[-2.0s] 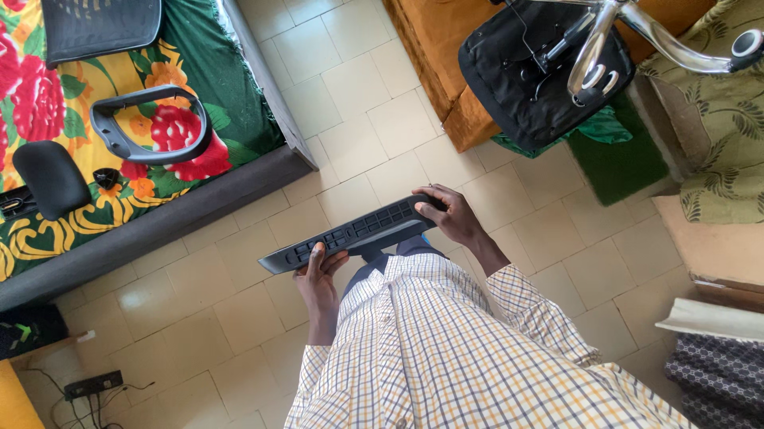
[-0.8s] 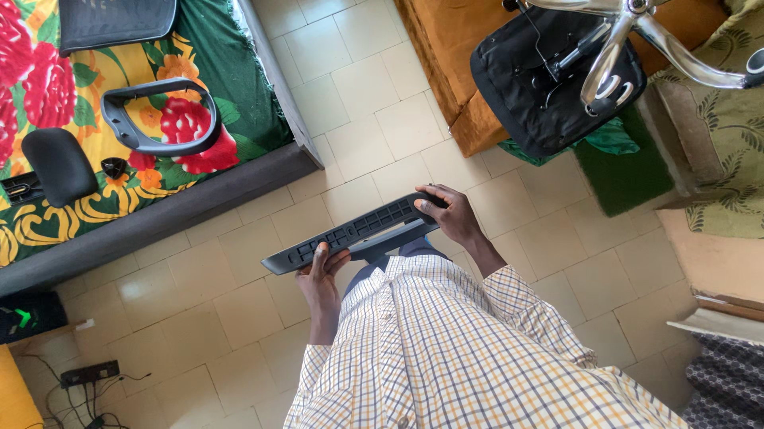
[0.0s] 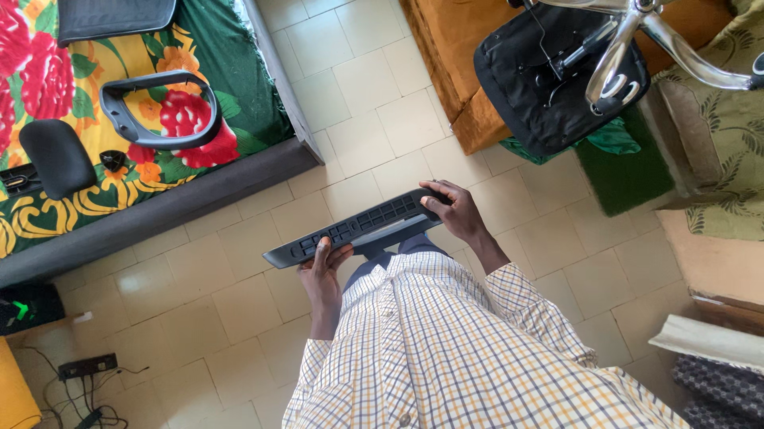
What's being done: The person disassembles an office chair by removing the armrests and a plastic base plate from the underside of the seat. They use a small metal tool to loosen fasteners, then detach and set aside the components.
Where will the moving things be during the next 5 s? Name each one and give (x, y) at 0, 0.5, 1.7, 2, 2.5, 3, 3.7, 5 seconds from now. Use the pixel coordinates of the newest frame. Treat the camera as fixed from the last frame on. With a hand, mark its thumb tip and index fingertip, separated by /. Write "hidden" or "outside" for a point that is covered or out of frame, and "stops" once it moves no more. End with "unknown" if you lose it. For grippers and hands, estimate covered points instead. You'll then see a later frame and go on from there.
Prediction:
black plastic loop armrest: (358, 226) (358, 225) (356, 226) (335, 232) (338, 231) (358, 213) (439, 202) (551, 161)
left hand: (323, 242)/(330, 241) (321, 244)/(328, 242) (320, 246)/(326, 242) (296, 254)/(301, 252) (296, 252)/(303, 250) (318, 232)/(324, 231) (400, 214)/(407, 211) (529, 165)/(527, 166)
right hand: (425, 199)/(420, 186) (441, 191)/(424, 182) (456, 174)/(443, 166) (481, 164)/(468, 155) (425, 197)/(423, 189) (445, 196)/(445, 180) (518, 209)/(518, 187) (616, 151)/(611, 145)

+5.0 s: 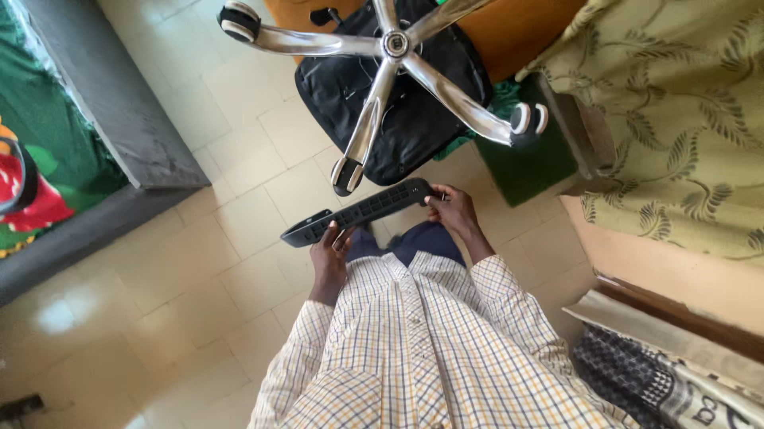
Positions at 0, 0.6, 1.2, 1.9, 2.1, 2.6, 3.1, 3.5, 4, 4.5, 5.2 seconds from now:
black plastic loop armrest: (361, 212) (396, 183) (409, 162) (420, 155) (420, 152) (426, 148) (424, 150) (422, 152) (425, 166) (403, 212) (358, 301)
left hand: (332, 223)/(335, 221) (374, 198)/(375, 201) (386, 179)/(389, 183) (396, 171)/(399, 172) (400, 171)/(406, 173) (407, 167)/(413, 170) (405, 169)/(408, 169) (405, 171)/(409, 171) (402, 191)/(402, 190) (383, 231)/(384, 229) (336, 341)/(337, 329)
right hand: (428, 195)/(430, 184) (438, 157)/(438, 146) (456, 140)/(460, 130) (473, 133)/(477, 123) (472, 126)/(475, 116) (477, 116)/(479, 112) (471, 117)/(474, 112) (472, 118)/(471, 115) (470, 136)/(471, 134) (453, 174)/(460, 170) (396, 241)/(408, 232)

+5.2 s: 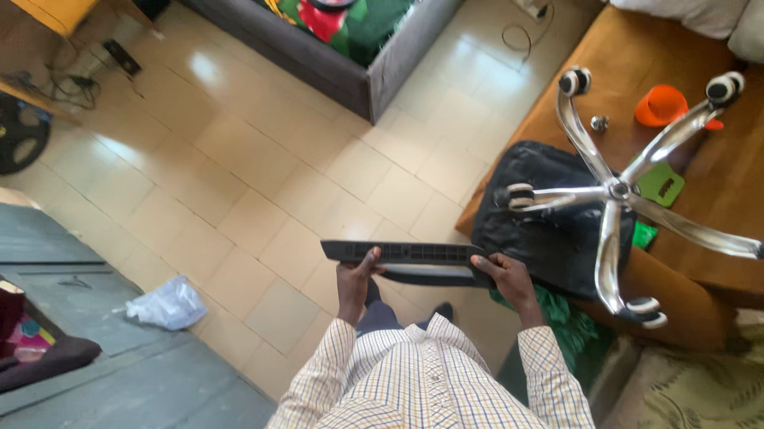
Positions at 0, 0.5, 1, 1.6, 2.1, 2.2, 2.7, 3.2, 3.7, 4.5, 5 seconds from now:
black plastic loop armrest: (408, 255) (342, 230) (305, 186) (307, 96) (303, 58) (298, 43) outside outside outside outside outside
left hand: (373, 251)/(377, 250) (301, 223)/(308, 224) (268, 183)/(275, 185) (277, 93)/(282, 97) (270, 47)/(276, 55) (266, 34)/(271, 41) outside outside outside outside outside
right hand: (476, 260)/(482, 269) (408, 233)/(410, 242) (369, 169)/(373, 179) (369, 65)/(376, 77) (357, 37)/(363, 52) (352, 23)/(358, 40) outside outside outside outside outside

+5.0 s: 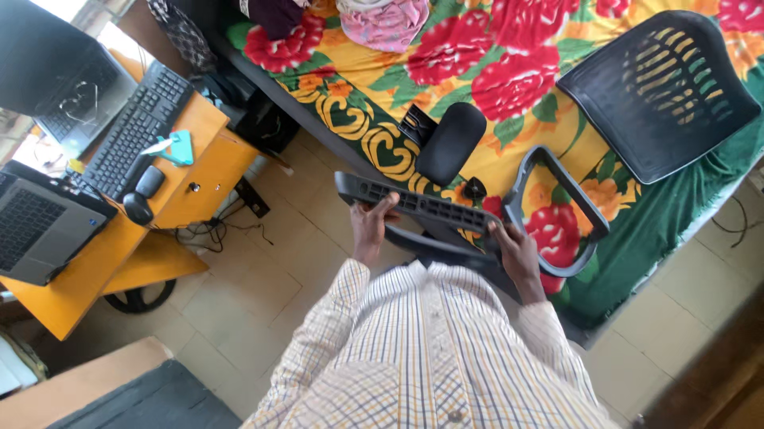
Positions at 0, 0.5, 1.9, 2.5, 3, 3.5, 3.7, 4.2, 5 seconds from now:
black plastic loop armrest: (420, 209) (372, 137) (351, 78) stops
small metal hex key: hidden hidden hidden hidden hidden hidden hidden (393, 153) (335, 164)
left hand: (392, 194)/(387, 193) (328, 126)/(338, 130) (341, 46)/(345, 53) (331, 30)/(345, 45) outside/(370, 19) (352, 93)/(379, 106) (366, 122)/(388, 131) (376, 146)/(389, 152) (334, 155)/(342, 160)
right hand: (489, 232)/(490, 226) (442, 139)/(449, 160) (396, 88)/(399, 94) (423, 101)/(424, 101) (474, 93)/(456, 83) (437, 143)/(440, 122) (429, 144)/(430, 126) (389, 161)/(426, 143) (370, 243)/(378, 238)

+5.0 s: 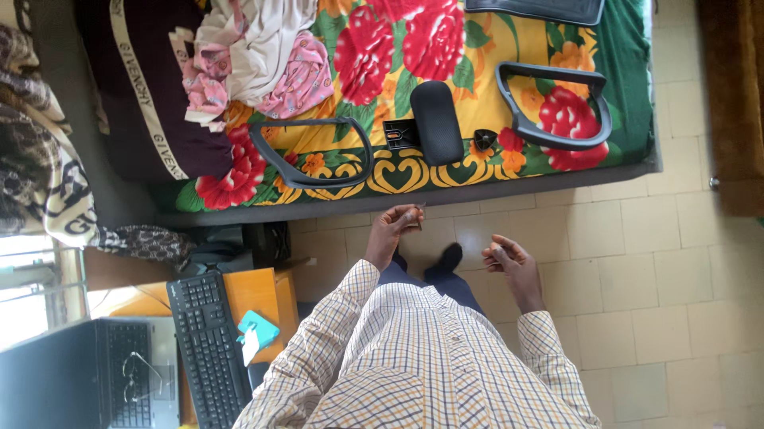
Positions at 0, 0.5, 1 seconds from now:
small metal hex key: (418, 218) (467, 236) (522, 278)
left hand: (412, 212)/(417, 210) (467, 238)/(451, 206) (530, 285)/(499, 244)
right hand: (496, 248)/(492, 238) (529, 270)/(523, 260) (596, 315)/(589, 304)

